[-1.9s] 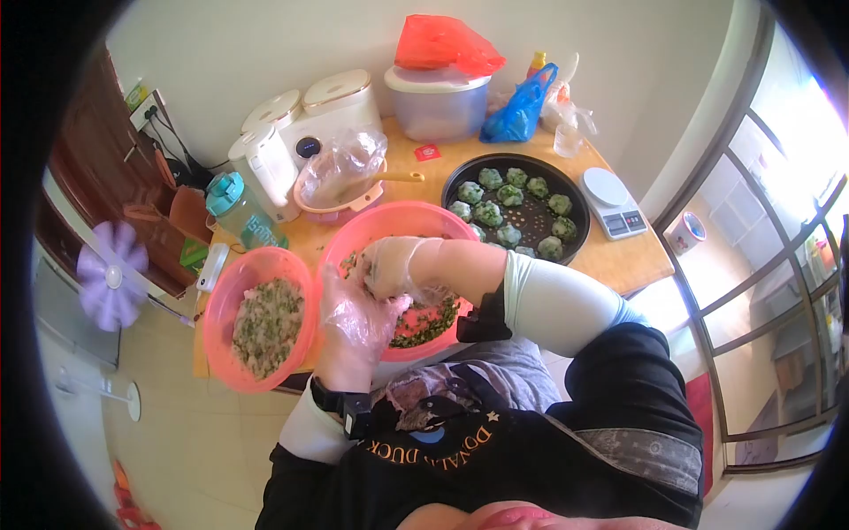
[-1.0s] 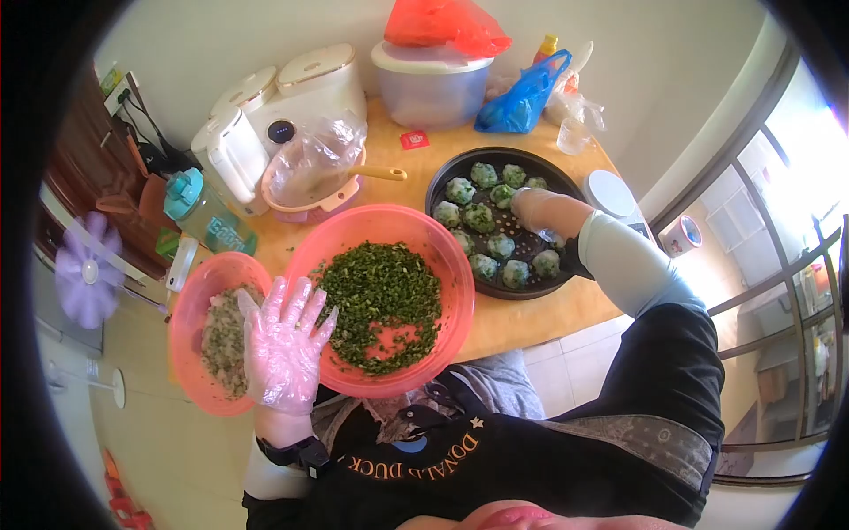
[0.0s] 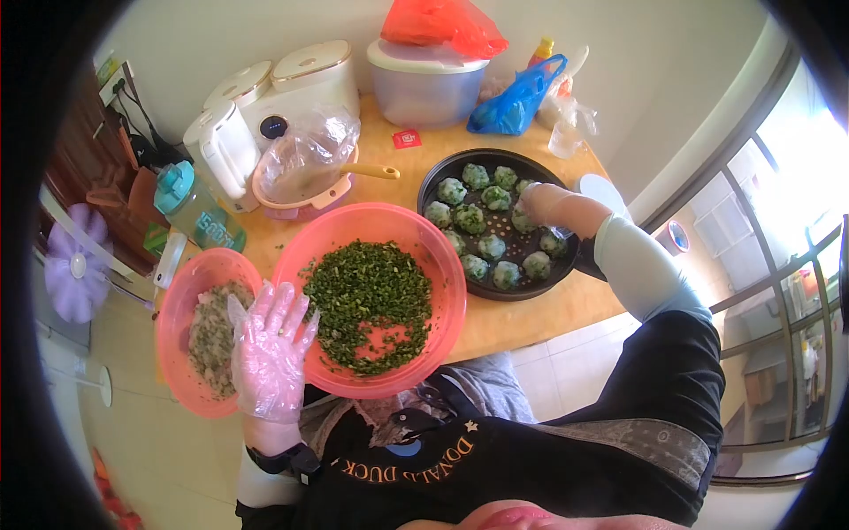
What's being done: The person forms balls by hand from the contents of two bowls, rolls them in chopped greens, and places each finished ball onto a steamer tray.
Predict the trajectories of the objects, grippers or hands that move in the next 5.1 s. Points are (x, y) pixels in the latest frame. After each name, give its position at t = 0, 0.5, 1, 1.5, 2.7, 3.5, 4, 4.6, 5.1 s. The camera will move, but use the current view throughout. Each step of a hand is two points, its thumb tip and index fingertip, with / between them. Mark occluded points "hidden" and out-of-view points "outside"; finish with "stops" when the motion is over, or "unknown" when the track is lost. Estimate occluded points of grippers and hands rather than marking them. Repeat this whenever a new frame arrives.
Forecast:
pale green-flecked dough lump: hidden hidden hidden hidden hidden hidden hidden (147, 305) (154, 335)
left hand: (236, 316)/(269, 285) (245, 317)/(271, 289) (226, 319)/(254, 292) (201, 353)/(227, 314) (217, 359)/(207, 313) (194, 323)/(200, 316) (218, 349)/(214, 332) (144, 289)/(140, 271) (126, 343)/(138, 318)
right hand: (533, 217)/(529, 211) (518, 223)/(526, 217) (519, 196)/(531, 195) (508, 222)/(526, 225) (355, 351)/(369, 317) (364, 364)/(383, 340) (366, 366)/(382, 341) (365, 366)/(386, 343) (419, 241)/(424, 241)

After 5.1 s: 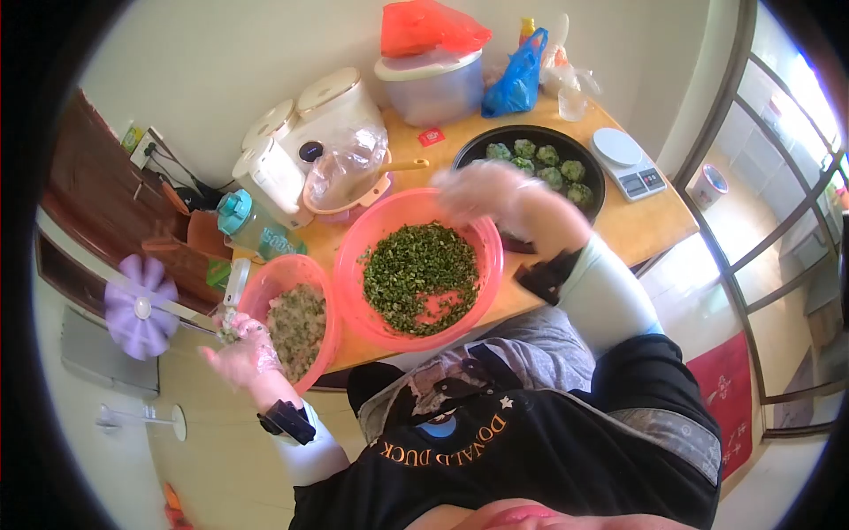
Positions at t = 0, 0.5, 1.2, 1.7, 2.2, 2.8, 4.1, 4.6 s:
pale green-flecked dough lump: (231, 329) (271, 301) (347, 297) (355, 292) (356, 293) (356, 294) (365, 286) (368, 286)
left hand: (203, 339)/(215, 315) (255, 295)/(260, 293) (328, 272)/(340, 265) (337, 272)/(348, 252) (323, 281)/(339, 245) (319, 282)/(336, 246) (323, 278)/(345, 244) (323, 277)/(353, 242)
right hand: (450, 207)/(456, 208) (493, 157)/(490, 139) (332, 313)/(330, 310) (360, 300)/(350, 294) (344, 330)/(310, 294) (367, 292)/(381, 301) (376, 294)/(375, 285) (377, 290)/(375, 284)

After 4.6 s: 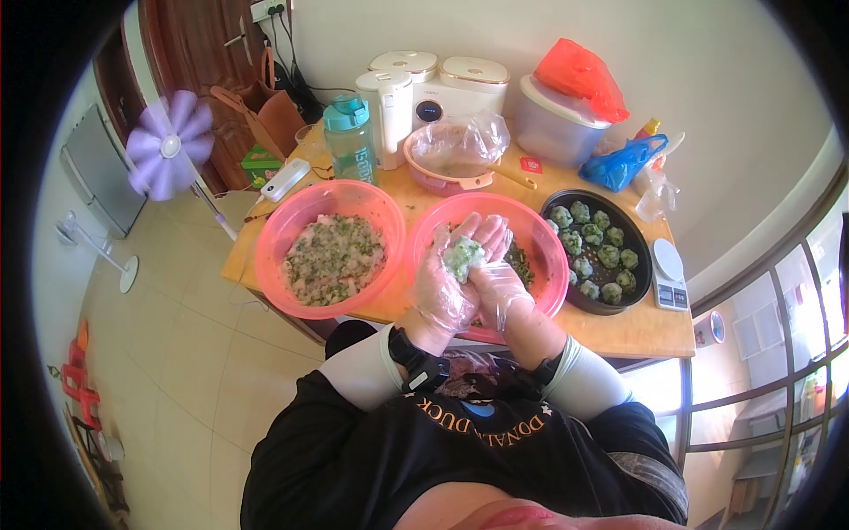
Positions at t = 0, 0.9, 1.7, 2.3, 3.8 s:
pale green-flecked dough lump: (462, 257) (467, 258) (468, 274) (476, 268) (476, 260)
left hand: (436, 225)/(478, 213) (444, 230)/(481, 224) (439, 236)/(475, 231) (464, 242)/(486, 236) (465, 240)/(477, 233)
right hand: (462, 265)/(456, 259) (465, 260)/(456, 259) (489, 269)/(464, 256) (472, 259)/(465, 252) (486, 267)/(477, 251)

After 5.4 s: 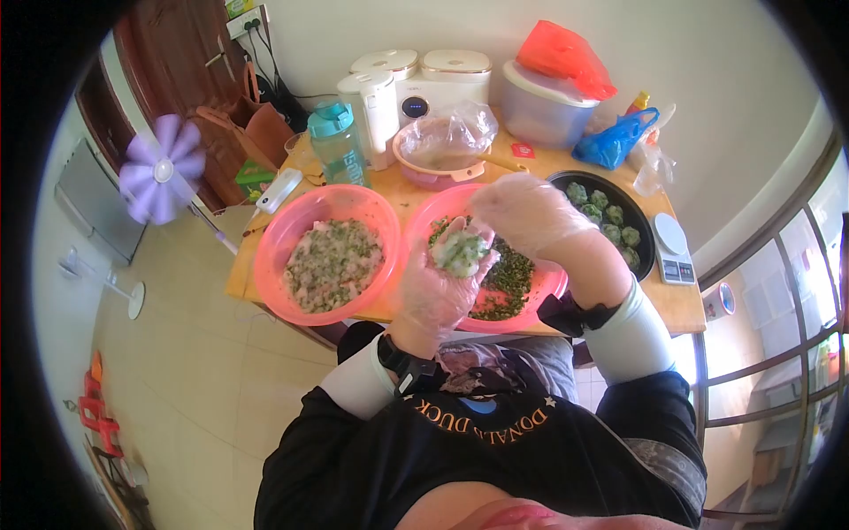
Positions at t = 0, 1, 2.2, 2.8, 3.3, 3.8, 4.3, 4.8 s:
pale green-flecked dough lump: (459, 252) (450, 249) hidden hidden (521, 236) (451, 262) (448, 269) (445, 275)
left hand: (420, 233)/(463, 220) (411, 232)/(449, 213) (550, 274)/(547, 218) (542, 292)/(542, 217) (431, 220)/(461, 187) (421, 234)/(473, 213) (420, 237)/(458, 203) (413, 238)/(457, 205)
right hand: (485, 218)/(482, 217) (469, 246)/(459, 208) (563, 224)/(495, 212) (555, 222)/(496, 200) (573, 209)/(512, 187) (457, 310)/(446, 210) (400, 265)/(419, 194) (421, 243)/(436, 178)

